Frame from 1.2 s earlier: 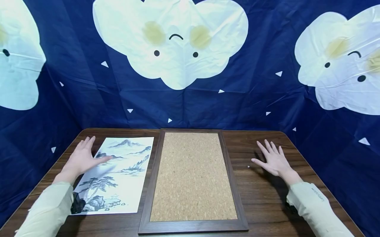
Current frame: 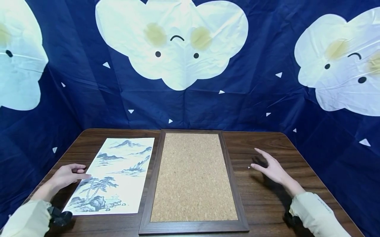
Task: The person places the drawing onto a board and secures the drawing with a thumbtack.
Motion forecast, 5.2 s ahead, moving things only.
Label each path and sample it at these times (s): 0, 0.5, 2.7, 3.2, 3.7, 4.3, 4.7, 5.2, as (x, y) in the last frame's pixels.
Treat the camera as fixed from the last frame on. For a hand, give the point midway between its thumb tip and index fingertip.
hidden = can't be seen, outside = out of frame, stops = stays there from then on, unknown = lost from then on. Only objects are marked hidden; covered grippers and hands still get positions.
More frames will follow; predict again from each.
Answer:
ink landscape drawing: (116, 172) (117, 171) (109, 160) (128, 154) (147, 147) (186, 162) (192, 171) (193, 173)
small silver thumbtack: (249, 167) (249, 167) (249, 168) (249, 167) (245, 165) (241, 164) stops
left hand: (80, 172) (83, 175) (69, 163) unknown
right hand: (250, 157) (247, 164) (246, 168) (245, 167) (241, 165) (237, 164) stops

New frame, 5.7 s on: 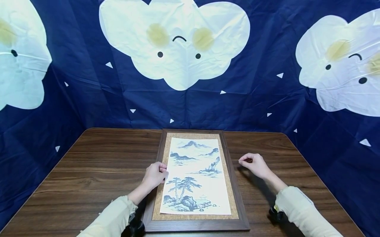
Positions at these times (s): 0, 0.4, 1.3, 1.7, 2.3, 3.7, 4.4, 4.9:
small silver thumbtack: (239, 163) (235, 161) (223, 165) (219, 161) (216, 155) (199, 143) stops
left hand: (161, 171) (155, 163) (151, 166) stops
right hand: (235, 163) (231, 162) (218, 163) (214, 160) (211, 155) (194, 141) stops

